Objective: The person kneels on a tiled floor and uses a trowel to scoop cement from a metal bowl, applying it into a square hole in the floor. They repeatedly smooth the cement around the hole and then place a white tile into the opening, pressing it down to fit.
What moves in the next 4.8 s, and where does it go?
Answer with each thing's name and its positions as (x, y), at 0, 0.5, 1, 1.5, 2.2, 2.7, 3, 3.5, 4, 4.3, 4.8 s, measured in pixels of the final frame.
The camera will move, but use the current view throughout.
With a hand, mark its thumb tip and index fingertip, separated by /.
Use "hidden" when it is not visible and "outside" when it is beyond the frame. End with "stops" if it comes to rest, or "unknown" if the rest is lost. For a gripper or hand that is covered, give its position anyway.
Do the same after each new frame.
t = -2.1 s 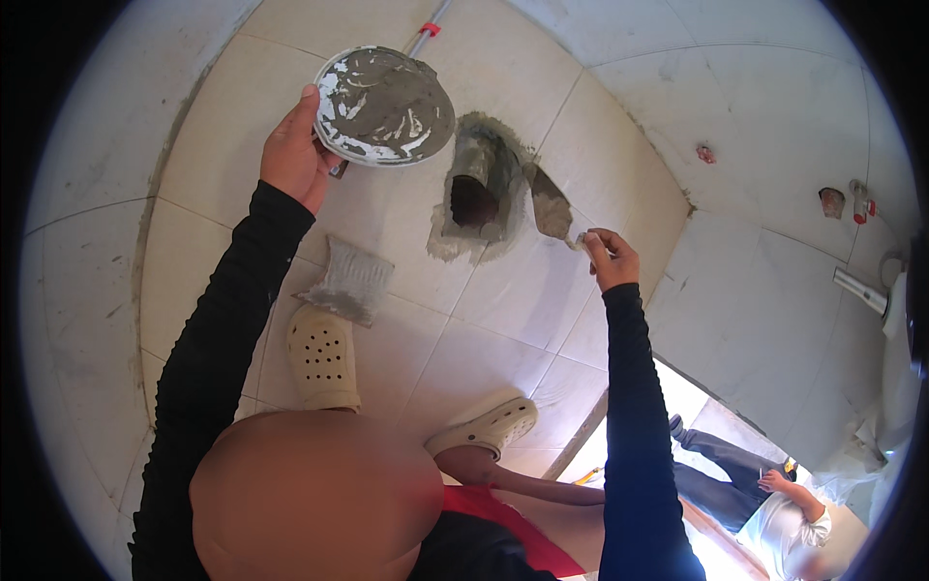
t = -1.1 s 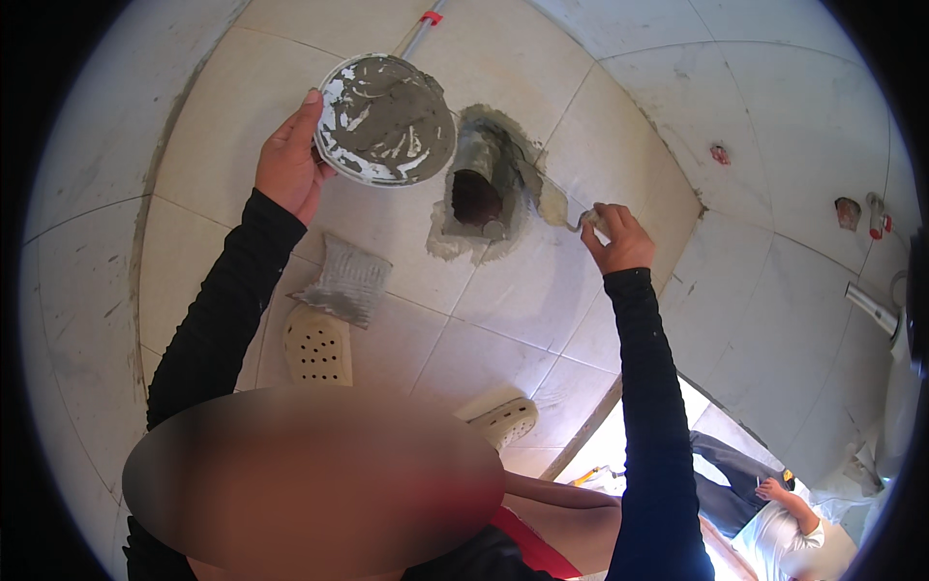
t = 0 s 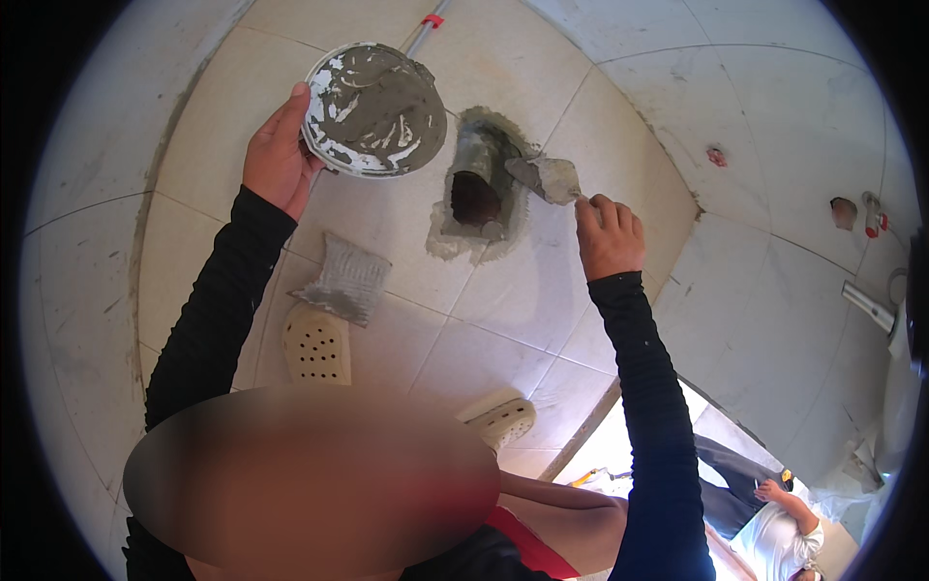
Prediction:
pointed trowel with pale handle: (556, 180) (554, 192) (560, 219) (536, 204) (555, 212) (552, 204) (564, 208) (524, 205) (528, 215) (567, 242) (538, 220)
right hand: (587, 221)/(584, 200) (582, 228)/(589, 209) (595, 250)/(611, 235) (565, 225)/(584, 212) (583, 238)/(598, 220) (578, 240)/(584, 218) (588, 251)/(606, 233) (559, 240)/(571, 220) (566, 250)/(573, 230) (594, 276)/(603, 255) (566, 257)/(577, 239)

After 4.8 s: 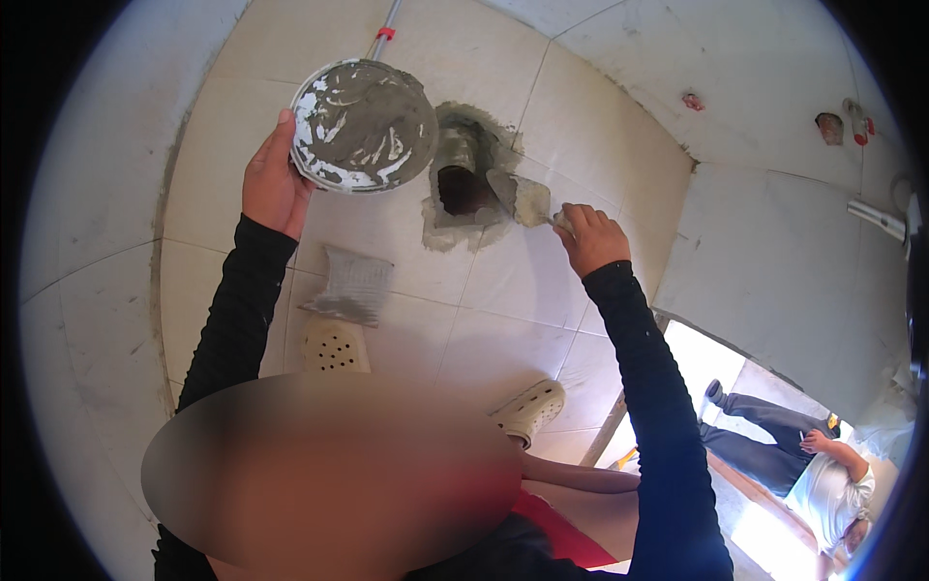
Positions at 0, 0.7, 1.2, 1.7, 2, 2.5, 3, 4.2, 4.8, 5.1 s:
round shallow cement dish: (363, 125) (411, 169) (421, 192) (431, 179) (433, 176) (439, 195) (409, 162) (380, 138) stops
pointed trowel with pale handle: (528, 202) (489, 273) (508, 258) (483, 277) (481, 267) (479, 279) (526, 268) (464, 270) (482, 255) (504, 281)
left hand: (282, 114)/(311, 116) (356, 144)/(376, 155) (384, 151)/(402, 166) (401, 166)/(409, 166) (395, 158)/(414, 166) (408, 169)/(424, 179) (361, 139)/(383, 147) (325, 122)/(347, 126) stops
right hand: (561, 232)/(568, 213) (550, 275)/(553, 261) (562, 260)/(560, 261) (530, 289)/(512, 307) (509, 298)/(473, 307) (528, 285)/(509, 294) (538, 296)/(501, 304) (484, 299)/(502, 278) (501, 289)/(514, 264) (536, 304)/(546, 278)

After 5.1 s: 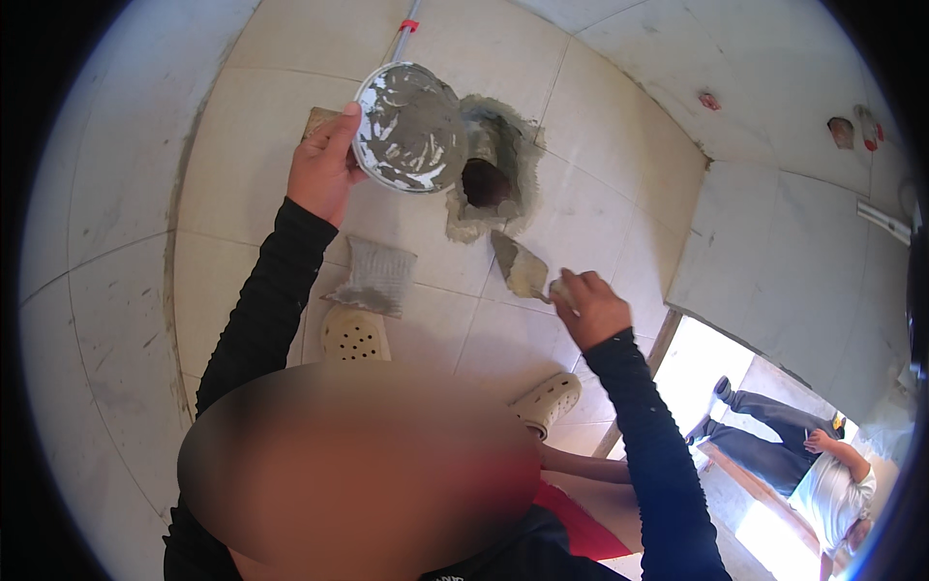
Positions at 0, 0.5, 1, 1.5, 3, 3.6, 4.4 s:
round shallow cement dish: (409, 128) (443, 196) (457, 190) (459, 185) (415, 145) stops
pointed trowel with pale handle: (525, 272) (520, 285) (519, 263) (562, 270) (521, 244) (498, 247) (491, 240)
left hand: (351, 109)/(371, 114) (414, 141)/(426, 164) (433, 147)/(446, 166) (432, 144)/(445, 162) (373, 109)/(387, 123) (369, 109)/(384, 119) (362, 109)/(380, 121)
right hand: (556, 294)/(566, 269) (583, 274)/(581, 261) (579, 266)/(572, 262) (610, 268)/(594, 268) (554, 267)/(570, 245) (516, 266)/(536, 253) (528, 254)/(544, 243)

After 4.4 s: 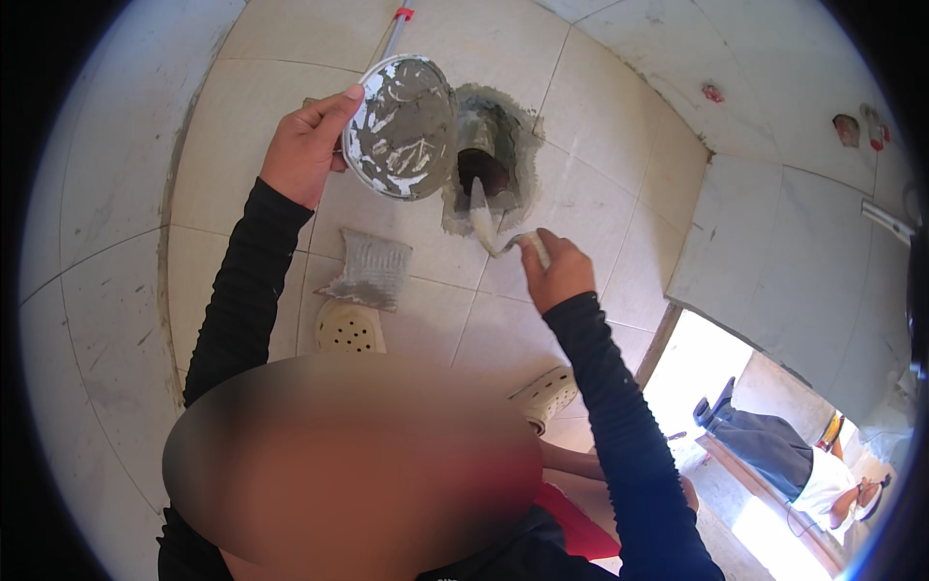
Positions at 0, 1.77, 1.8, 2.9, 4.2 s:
round shallow cement dish: (399, 128) (397, 148) (398, 148) (410, 166) (355, 123)
pointed trowel with pale handle: (486, 228) (572, 214) (579, 215) (468, 237) (527, 225)
left hand: (351, 94)/(370, 106) (332, 108)/(355, 120) (335, 107)/(358, 120) (377, 119)/(397, 141) (307, 101)/(329, 111)
right hand: (524, 243)/(541, 232) (611, 244)/(610, 218) (616, 242)/(617, 216) (545, 238)/(536, 233) (565, 265)/(568, 240)

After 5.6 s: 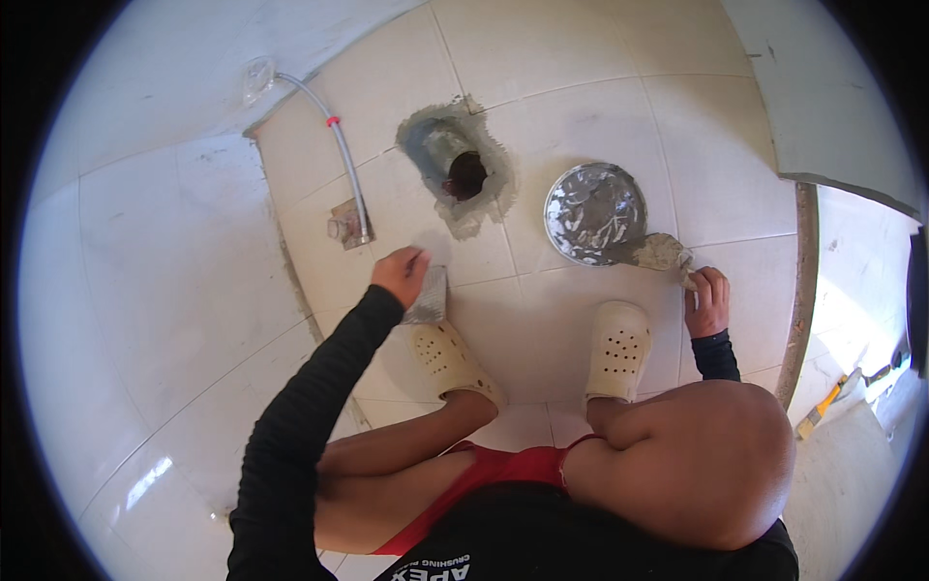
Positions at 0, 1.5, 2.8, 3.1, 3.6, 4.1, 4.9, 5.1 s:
pointed trowel with pale handle: (662, 253) (649, 276) stops
white tile piece with curved cutout: (428, 295) (433, 164) (484, 168) (492, 177) (493, 182) (490, 187) (485, 192) (484, 193)
left hand: (434, 262)/(426, 257) (405, 250)/(304, 116) (410, 246)/(395, 212) (413, 267)/(405, 226) (413, 273)/(407, 229) (414, 274)/(409, 231) (422, 269)/(416, 231) (435, 255)/(441, 221)
right hand: (681, 288)/(692, 268) (494, 171)/(500, 157) (484, 201)/(433, 152) (497, 205)/(449, 164) (502, 210)/(454, 168) (495, 209)/(450, 172) stops

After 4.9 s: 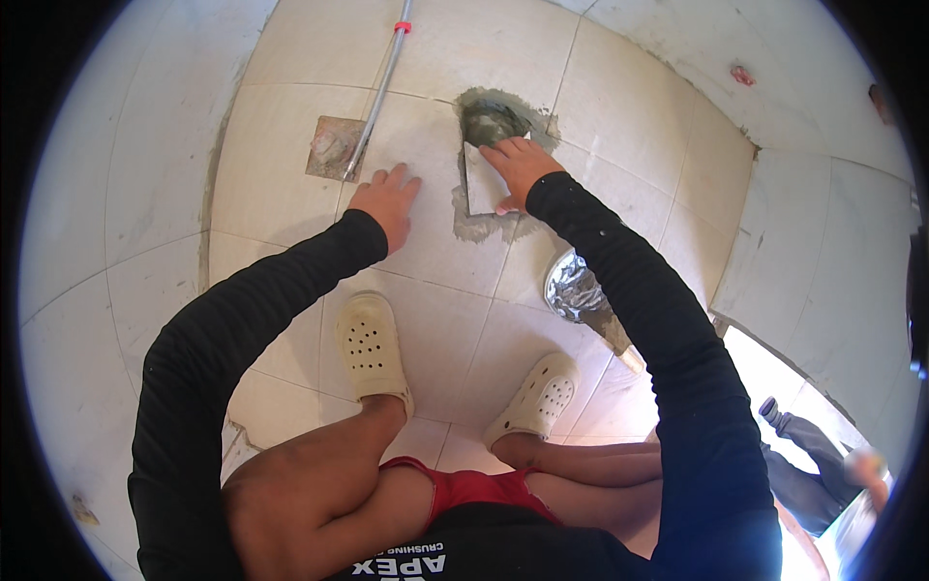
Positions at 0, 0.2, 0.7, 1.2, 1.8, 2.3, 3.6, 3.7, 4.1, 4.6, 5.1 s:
pointed trowel with pale handle: (617, 338) (617, 338) (617, 338) (617, 338) (617, 338) (617, 338) (616, 329) (616, 330) (624, 332) (620, 344) (656, 311)
left hand: (398, 222)/(415, 179) (425, 216)/(453, 186) (436, 202)/(470, 185) (434, 204)/(469, 187) (443, 196)/(467, 185) (454, 163)/(458, 158) (476, 167)/(494, 151) (476, 167)/(493, 150) (477, 166)/(491, 151) (477, 168)/(486, 150) (497, 172)/(503, 143)
right hand: (505, 208)/(482, 149) (503, 207)/(482, 149) (501, 206)/(482, 149) (503, 207)/(483, 148) (494, 199)/(482, 138) (659, 366)/(663, 342) (621, 362)/(634, 348) (621, 363)/(633, 347) (622, 362)/(637, 349) (612, 380)/(625, 370) (618, 351)/(631, 342)

